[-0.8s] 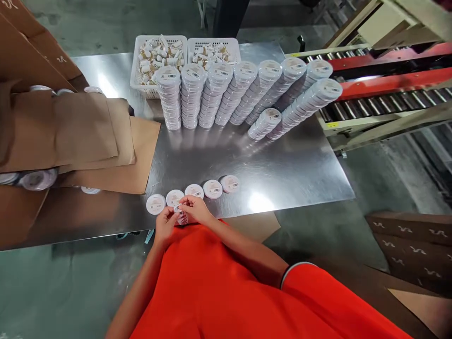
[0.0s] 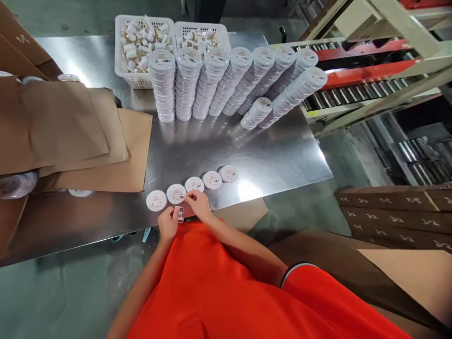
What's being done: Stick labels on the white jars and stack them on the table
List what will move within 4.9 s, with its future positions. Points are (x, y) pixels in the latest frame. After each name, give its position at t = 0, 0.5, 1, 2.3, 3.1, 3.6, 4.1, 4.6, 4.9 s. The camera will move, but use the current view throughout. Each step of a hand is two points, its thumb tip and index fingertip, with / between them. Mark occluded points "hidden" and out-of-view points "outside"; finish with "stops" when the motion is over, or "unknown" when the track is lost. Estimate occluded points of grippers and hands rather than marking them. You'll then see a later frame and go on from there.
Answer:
strip of labels: (180, 215) (182, 215) hidden (158, 218) hidden hidden hidden (161, 224) (160, 224)
left hand: (178, 207)/(177, 217) (181, 214)/(184, 214) (180, 214)/(183, 215) (156, 212)/(155, 219) (161, 221)/(164, 223) (161, 220)/(163, 223) (161, 220)/(163, 225) (161, 217)/(160, 225) (157, 217)/(156, 229)
right hand: (183, 197)/(184, 199) (184, 193)/(183, 196) (183, 193)/(183, 195) (158, 212)/(159, 211) (165, 199)/(163, 202) (164, 198)/(164, 201) (163, 197)/(168, 192) (216, 183)/(215, 174) (226, 180)/(225, 171)

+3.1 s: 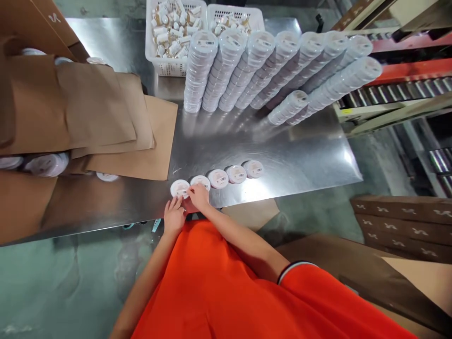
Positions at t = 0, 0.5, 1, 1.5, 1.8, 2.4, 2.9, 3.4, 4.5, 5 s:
white round jar: (180, 189) (180, 189) (180, 189) (180, 189) (180, 189) (180, 189) (196, 187) (218, 180) hidden hidden
white round jar: (200, 184) (200, 184) (200, 184) (200, 184) (200, 184) (201, 185) (196, 183) (219, 176) (225, 176) hidden
white round jar: (254, 169) (254, 169) (254, 169) (252, 168) (254, 168) (241, 172) (241, 172) (241, 172) (239, 170) (226, 176)
strip of labels: hidden hidden hidden (185, 215) (185, 215) (177, 222) (163, 237) (174, 225) (205, 207) (214, 207)
left hand: (184, 211)/(187, 214) (184, 211)/(186, 213) (184, 211)/(185, 216) (185, 207)/(184, 216) (183, 207)/(181, 219) (175, 216)/(176, 226) (162, 229)/(163, 236) (173, 219)/(173, 225) (207, 200)/(202, 210) (222, 198)/(216, 203)
right hand: (188, 190)/(186, 193) (188, 189)/(187, 192) (186, 188)/(191, 184) (241, 177)/(241, 168) (251, 176)/(250, 166) (206, 194)/(203, 181) (194, 196)/(190, 182) (216, 188)/(216, 173) (237, 183)/(240, 173) (226, 193)/(239, 165)

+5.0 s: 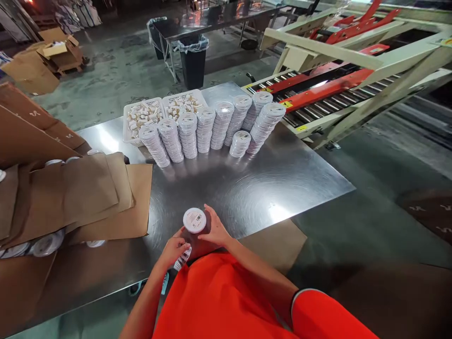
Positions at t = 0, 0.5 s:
strip of labels: (183, 257) (173, 262)
left hand: (190, 245)/(185, 253) (179, 250)/(172, 259)

